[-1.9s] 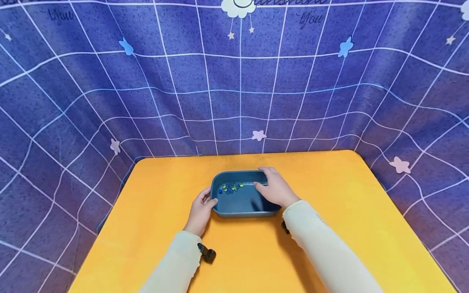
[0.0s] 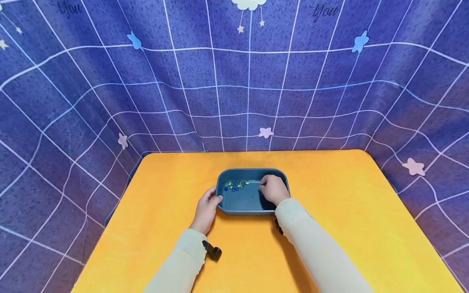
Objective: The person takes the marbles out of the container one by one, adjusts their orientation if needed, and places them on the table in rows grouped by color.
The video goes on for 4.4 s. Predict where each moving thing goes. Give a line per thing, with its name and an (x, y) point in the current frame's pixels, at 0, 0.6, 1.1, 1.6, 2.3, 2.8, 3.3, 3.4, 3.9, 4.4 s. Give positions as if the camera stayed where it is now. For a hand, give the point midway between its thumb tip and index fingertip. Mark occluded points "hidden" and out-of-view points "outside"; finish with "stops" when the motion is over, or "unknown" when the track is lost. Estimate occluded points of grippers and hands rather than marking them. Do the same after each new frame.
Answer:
yellow-green glass marble: hidden (256, 186) (248, 201) (245, 215) (242, 226) (239, 231) stops
right hand: (255, 187) (250, 186) (242, 203) (239, 216) (236, 227) (233, 230) (232, 232) (233, 232) (232, 230) (233, 222)

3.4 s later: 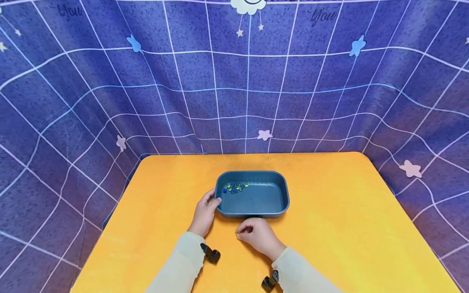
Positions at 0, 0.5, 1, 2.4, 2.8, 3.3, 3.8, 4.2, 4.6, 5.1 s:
right hand: (232, 234) (231, 232) (233, 224) (235, 186) (238, 184) (239, 187) (241, 190) (244, 193) (243, 192) (238, 189)

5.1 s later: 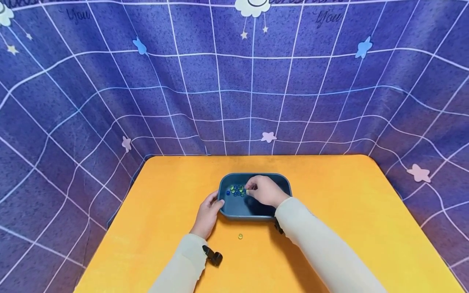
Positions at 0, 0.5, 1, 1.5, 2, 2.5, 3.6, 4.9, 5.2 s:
yellow-green glass marble: (246, 190) (242, 196) (243, 208) (249, 218) (250, 229) (248, 234) stops
right hand: (242, 191) (237, 198) (236, 209) (242, 220) (243, 229) (243, 234) stops

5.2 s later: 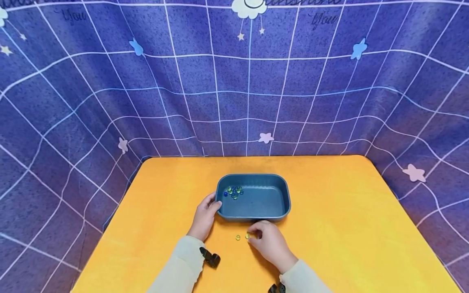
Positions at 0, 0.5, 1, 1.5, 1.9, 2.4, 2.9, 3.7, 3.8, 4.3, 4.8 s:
right hand: (243, 236) (238, 225) (230, 203) (226, 194) (228, 194) (227, 197) (228, 198) (230, 199) (231, 200) (232, 202) (230, 198)

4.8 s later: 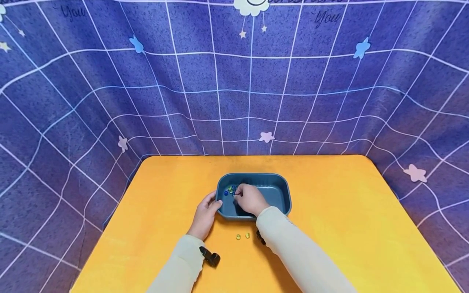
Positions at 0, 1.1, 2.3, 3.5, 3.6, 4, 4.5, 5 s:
yellow-green glass marble: (235, 195) (240, 204) (257, 226) (260, 235) stops
right hand: (231, 197) (234, 206) (252, 227) (253, 236) stops

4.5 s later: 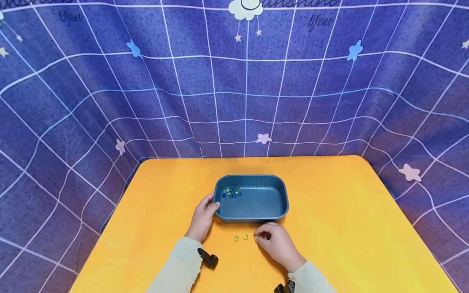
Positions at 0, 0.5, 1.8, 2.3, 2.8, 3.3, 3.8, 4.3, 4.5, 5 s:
right hand: (250, 237) (250, 237) (244, 195) (231, 185) (233, 187) (232, 188) (234, 191) (236, 190) stops

